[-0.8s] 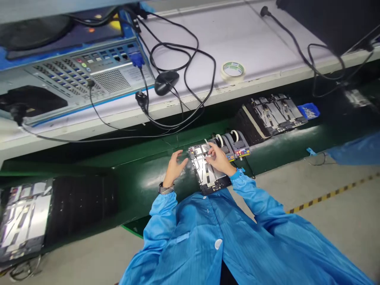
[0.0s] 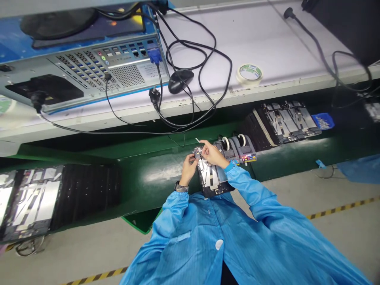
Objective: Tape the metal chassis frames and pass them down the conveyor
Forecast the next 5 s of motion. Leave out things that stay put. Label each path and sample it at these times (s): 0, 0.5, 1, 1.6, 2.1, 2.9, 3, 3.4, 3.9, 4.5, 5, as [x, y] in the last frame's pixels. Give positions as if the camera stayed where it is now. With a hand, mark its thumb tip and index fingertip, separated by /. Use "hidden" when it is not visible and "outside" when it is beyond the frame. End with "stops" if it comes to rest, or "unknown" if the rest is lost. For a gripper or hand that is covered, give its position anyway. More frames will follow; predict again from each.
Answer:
small white tape strip: [198, 140] [193, 143] [198, 156] [199, 157] [199, 156] [200, 156] hidden hidden hidden hidden hidden
right hand: [204, 154]/[198, 142] [204, 154]/[194, 144] [206, 161]/[202, 157] [207, 160]/[202, 157] [207, 159]/[201, 157] [208, 158]/[202, 157] [209, 157]/[204, 153] [208, 160]/[201, 156] [206, 157]/[203, 158] [207, 158]/[200, 157] [224, 152]/[216, 150]

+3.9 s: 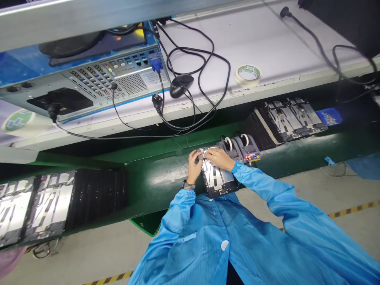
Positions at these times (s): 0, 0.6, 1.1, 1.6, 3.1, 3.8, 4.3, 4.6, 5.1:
silver metal chassis frame: [218, 171] [218, 171] [218, 171] [217, 169] hidden [171, 179] stops
small white tape strip: hidden hidden hidden hidden [234, 167] [236, 169] [240, 169] [214, 163] [207, 159]
left hand: [202, 158]/[203, 154] [202, 158]/[203, 154] [203, 156]/[204, 153] [200, 163]/[194, 155] unknown
right hand: [209, 157]/[206, 159] [211, 159]/[204, 158] [226, 152]/[219, 150] [231, 173]/[229, 166] [237, 168]/[236, 165] [234, 170]/[235, 170] [242, 170]/[241, 172] [218, 163]/[219, 165] [211, 160]/[211, 162]

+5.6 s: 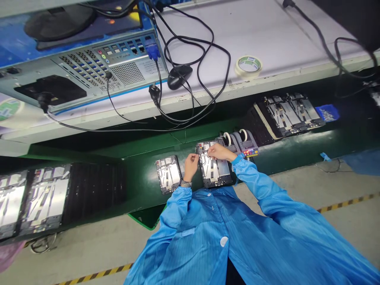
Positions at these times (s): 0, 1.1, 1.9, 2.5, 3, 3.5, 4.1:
left hand: [198, 155]/[198, 156] [201, 156]/[199, 157] [199, 156]/[198, 154] [221, 173]/[218, 161] [220, 173]/[218, 161] [220, 173]/[218, 162] [213, 169]/[209, 158]
right hand: [209, 155]/[209, 157] [210, 155]/[209, 157] [215, 153]/[217, 157] [215, 154]/[216, 155] [216, 154]/[217, 155] [206, 156]/[214, 152] [251, 158]/[251, 161]

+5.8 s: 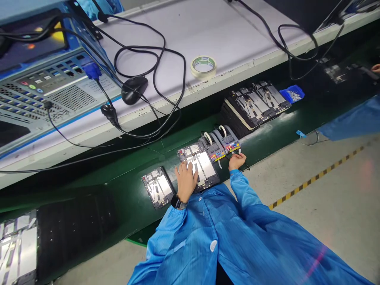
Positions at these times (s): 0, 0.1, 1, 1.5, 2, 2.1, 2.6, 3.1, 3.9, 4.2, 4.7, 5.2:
small white tape strip: hidden [242, 154] [195, 130] [195, 135] [193, 136] [192, 136] [192, 136] [192, 137] [205, 135] [182, 142] [175, 144] [176, 145]
left hand: [196, 172]/[193, 163] [195, 169]/[192, 162] [200, 149]/[200, 150] [200, 150]/[196, 147] [200, 151]/[196, 147] [200, 151]/[196, 147] [200, 151]/[196, 147] [200, 151]/[196, 147] [195, 146]/[191, 146] [178, 156]/[175, 153] [182, 158]/[179, 156] [183, 157]/[179, 155]

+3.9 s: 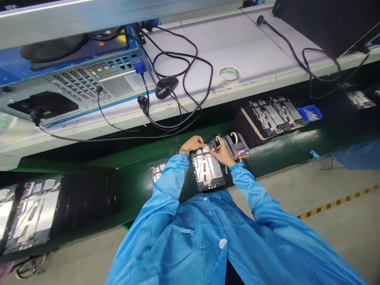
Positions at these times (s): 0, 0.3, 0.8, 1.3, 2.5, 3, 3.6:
small white tape strip: [218, 138] [195, 140] [189, 141] [189, 143] [194, 156] stops
left hand: [207, 146]/[203, 145] [189, 153]/[187, 149] [193, 155]/[189, 153] [193, 155]/[189, 153] [193, 156]/[193, 150] [194, 156]/[194, 152] [193, 156]/[195, 153]
right hand: [212, 152]/[220, 137] [200, 157]/[198, 142] [196, 154]/[190, 143] [198, 154]/[191, 144] [200, 157]/[195, 156] [200, 156]/[195, 156] [200, 156]/[195, 159]

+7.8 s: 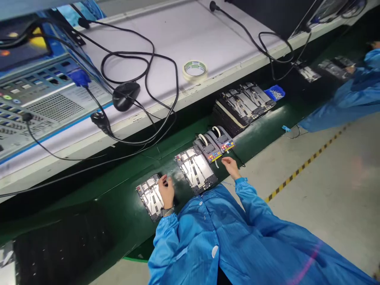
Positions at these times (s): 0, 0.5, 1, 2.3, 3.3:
small white tape strip: [217, 165] [215, 162] [218, 158] [185, 165] [185, 165]
right hand: [222, 159]/[223, 161] [216, 164]/[218, 165] [218, 160]/[220, 162] [188, 165]/[189, 166] [189, 165]/[190, 166]

